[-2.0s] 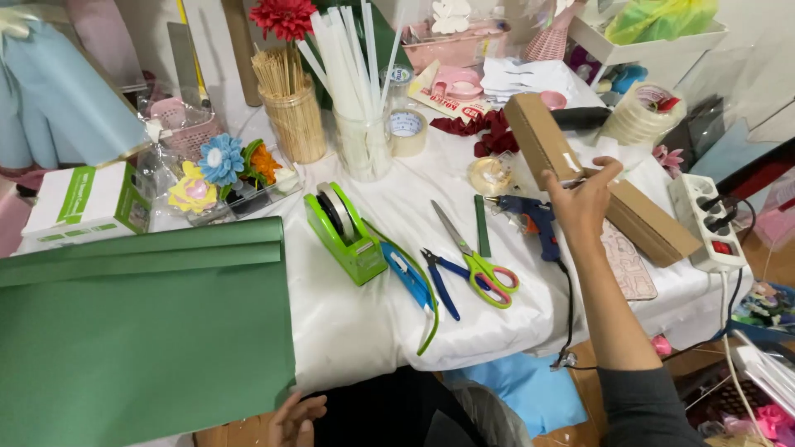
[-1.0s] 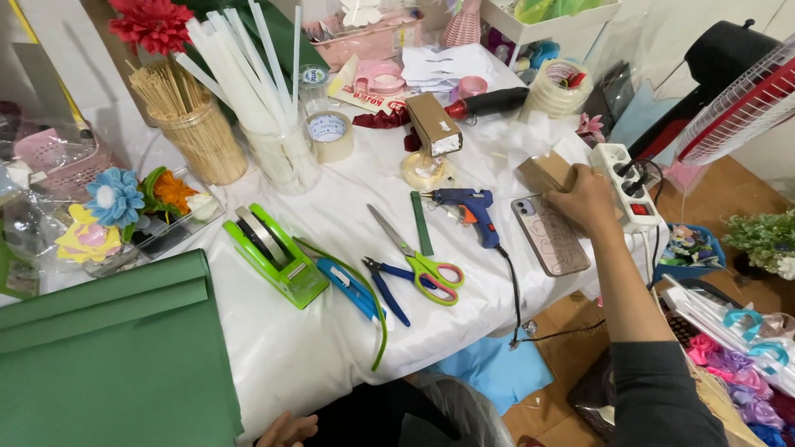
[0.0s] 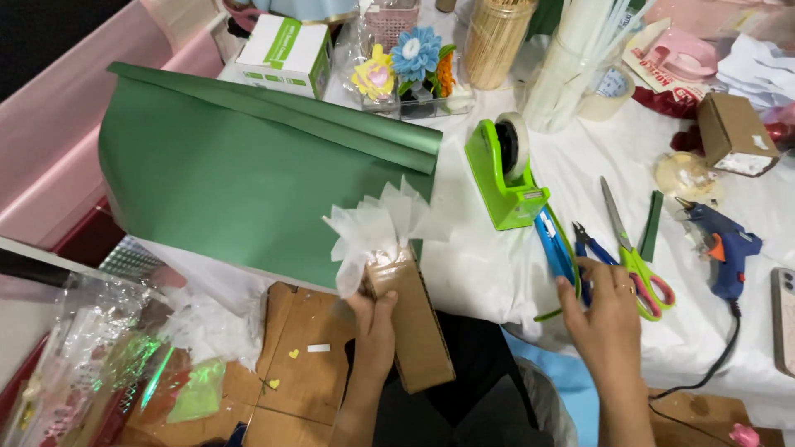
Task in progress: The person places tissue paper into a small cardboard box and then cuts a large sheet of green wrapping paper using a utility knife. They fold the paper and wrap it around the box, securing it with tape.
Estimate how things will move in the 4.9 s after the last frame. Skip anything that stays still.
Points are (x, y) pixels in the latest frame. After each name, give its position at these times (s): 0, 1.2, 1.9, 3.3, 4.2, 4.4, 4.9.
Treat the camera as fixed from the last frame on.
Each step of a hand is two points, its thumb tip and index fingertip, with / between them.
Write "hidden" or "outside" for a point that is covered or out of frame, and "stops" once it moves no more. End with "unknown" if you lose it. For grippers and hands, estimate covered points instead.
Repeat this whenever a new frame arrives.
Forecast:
cardboard box with white tissue paper: (407, 317) (450, 267) (450, 267) (450, 267) (445, 260) (445, 263) (450, 284)
thin green flower stem: (574, 267) (625, 204) stops
left hand: (391, 291)/(364, 263) (439, 284)/(421, 239) (541, 203)/(518, 216) (433, 238)/(436, 226) (402, 213)/(408, 211) (401, 214)/(407, 211) (410, 223)/(417, 215)
right hand: (555, 286)/(571, 265) (533, 183)/(552, 160) (612, 321)/(609, 317) (518, 308)/(509, 280) (466, 208)/(477, 214) (467, 209)/(478, 216) (494, 226)/(505, 238)

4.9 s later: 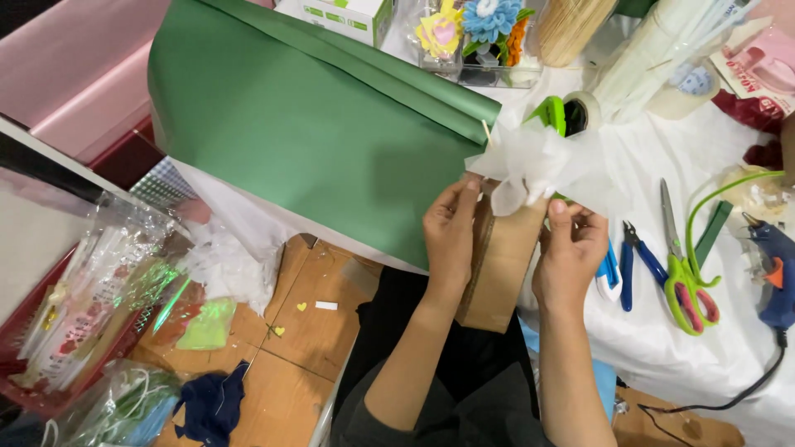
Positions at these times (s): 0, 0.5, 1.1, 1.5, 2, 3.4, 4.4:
cardboard box with white tissue paper: (504, 255) (521, 273) (548, 298) (571, 292) (554, 270) (487, 261) (506, 303)
left hand: (475, 183)/(482, 177) (505, 207)/(510, 193) (529, 221)/(530, 203) (557, 277)/(572, 235) (539, 271)/(524, 220) (511, 257)/(479, 190) (500, 299)/(516, 242)
right hand: (561, 203)/(568, 217) (582, 222)/(590, 231) (596, 228)/(615, 205) (623, 237)/(635, 233) (618, 238)/(621, 254) (579, 240)/(625, 218) (595, 270)/(613, 279)

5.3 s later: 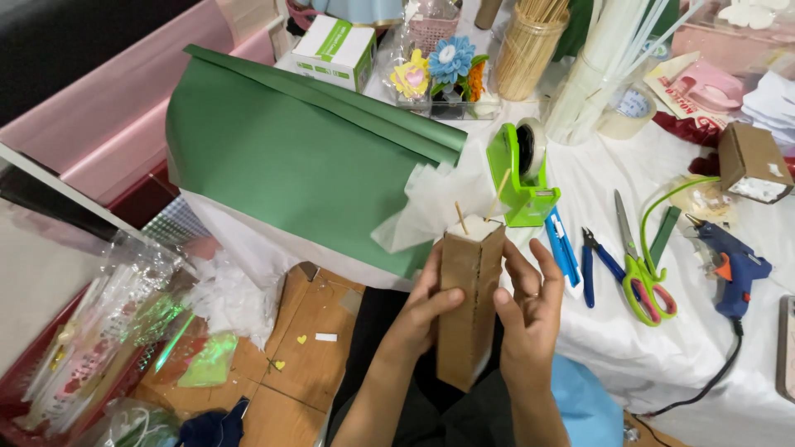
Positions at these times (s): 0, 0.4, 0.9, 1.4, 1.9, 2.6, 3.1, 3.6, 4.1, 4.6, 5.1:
cardboard box with white tissue paper: (470, 298) (434, 268) (452, 230) (453, 232) (453, 232) (453, 232) (453, 232) (459, 215) (476, 220) (473, 230) (473, 230)
green wrapping paper sheet: (311, 161) (311, 161) (311, 161) (311, 161) (311, 161) (311, 161) (304, 166) (292, 169) (287, 219) (377, 306) (456, 423)
left hand: (462, 293)/(457, 241) (448, 280)/(397, 238) (428, 293)/(432, 265) (405, 317)/(414, 300) (364, 310)/(377, 292) (364, 282)/(360, 279) (379, 246)/(383, 261) (342, 254)/(349, 267) (292, 311)/(300, 311) outside/(449, 421) (301, 308)/(326, 300)
right hand: (501, 292)/(532, 248) (438, 270)/(450, 244) (474, 214)/(489, 192) (479, 340)/(489, 322) (506, 317)/(515, 300) (418, 379)/(424, 375) (419, 303)/(424, 289) (448, 258)/(441, 230) (454, 257)/(452, 246) (571, 330)/(578, 302) outside/(676, 443)

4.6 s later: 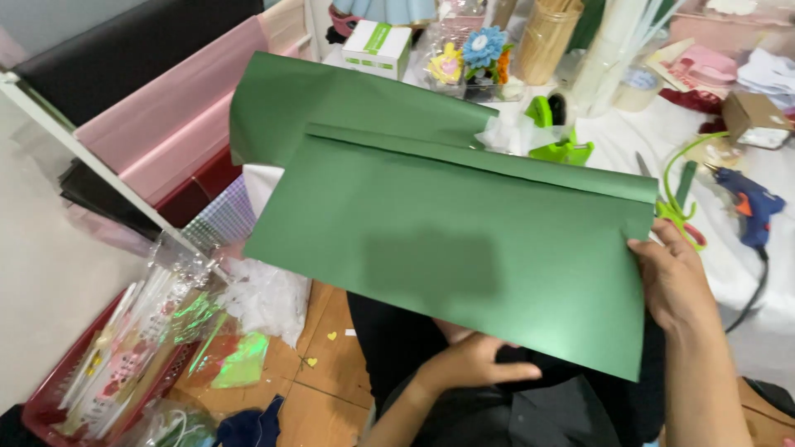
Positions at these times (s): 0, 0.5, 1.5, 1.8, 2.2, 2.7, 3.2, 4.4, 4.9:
green wrapping paper sheet: (453, 242) (519, 359) (526, 370) (517, 367) (513, 353) (409, 239) (443, 188) (544, 238) (677, 302)
left hand: (519, 372)/(523, 346) (365, 271)/(382, 267) (413, 284)/(412, 283) (398, 282)/(392, 272) (370, 266)/(369, 251) (253, 145)/(247, 137) (270, 116)/(250, 92) (318, 162)/(307, 177) (589, 271)/(598, 216)
right hand: (630, 247)/(634, 224) (731, 364)/(730, 355) (714, 350)/(722, 353) (716, 357)/(723, 361) (766, 358)/(771, 354) (665, 245)/(664, 237) (635, 161)/(645, 131) outside outside

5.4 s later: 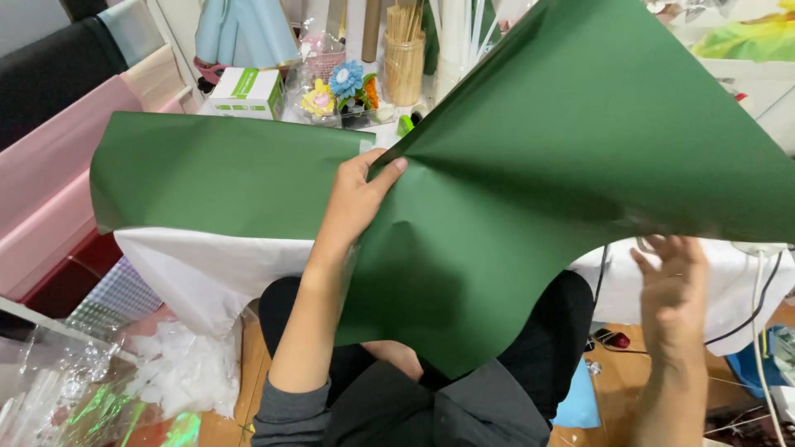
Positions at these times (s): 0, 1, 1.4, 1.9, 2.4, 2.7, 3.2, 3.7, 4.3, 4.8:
green wrapping paper sheet: (522, 186) (528, 311) (486, 281) (488, 273) (482, 267) (481, 267) (492, 278) (488, 270) (482, 266) (350, 261)
left hand: (402, 161)/(410, 156) (388, 205)/(389, 205) (382, 185)/(401, 175) (402, 210)/(407, 198) (401, 200)/(403, 205) (402, 198)/(404, 204) (403, 201)/(406, 210) (401, 203)/(407, 209) (400, 204)/(406, 208) (286, 191)/(285, 194)
right hand: (665, 289)/(677, 229) (640, 260)/(615, 253) (629, 241)/(615, 242) (619, 240)/(601, 235) (616, 245)/(599, 244) (617, 244)/(600, 240) (632, 218)/(634, 209) (620, 219)/(622, 213) (615, 222)/(615, 214) (506, 233)/(500, 224)

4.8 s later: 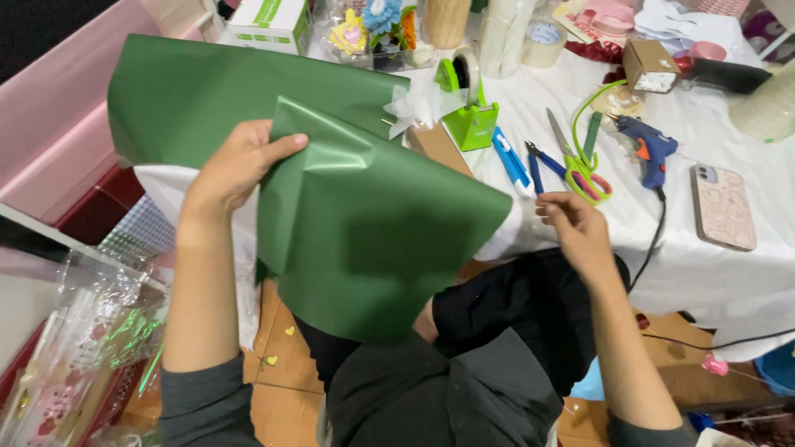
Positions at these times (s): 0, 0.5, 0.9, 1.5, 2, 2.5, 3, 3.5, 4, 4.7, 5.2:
cardboard box with white tissue paper: (437, 147) (401, 167) (423, 232) (453, 214) (464, 170) (465, 156) stops
green wrapping paper sheet: (373, 223) (304, 278) (337, 274) (338, 269) (340, 264) (340, 219) (496, 188) (495, 203) (465, 200) (254, 162) (300, 147)
left hand: (308, 140)/(306, 143) (289, 168)/(267, 170) (360, 182)/(343, 157) (374, 188)/(336, 168) (354, 187)/(344, 171) (295, 126)/(295, 130) (340, 66)/(350, 61) (373, 116)/(381, 112) (354, 127)/(363, 118) (188, 74)/(206, 74) (284, 57)/(289, 59)
right hand: (547, 207)/(541, 197) (434, 187)/(460, 144) (498, 233)/(467, 194) (507, 224)/(467, 190) (473, 205)/(498, 158) (493, 208)/(481, 191) (624, 172)/(638, 134) (656, 152)/(661, 133) (622, 163)/(658, 124) (400, 188)/(385, 170) (396, 160)/(400, 144)

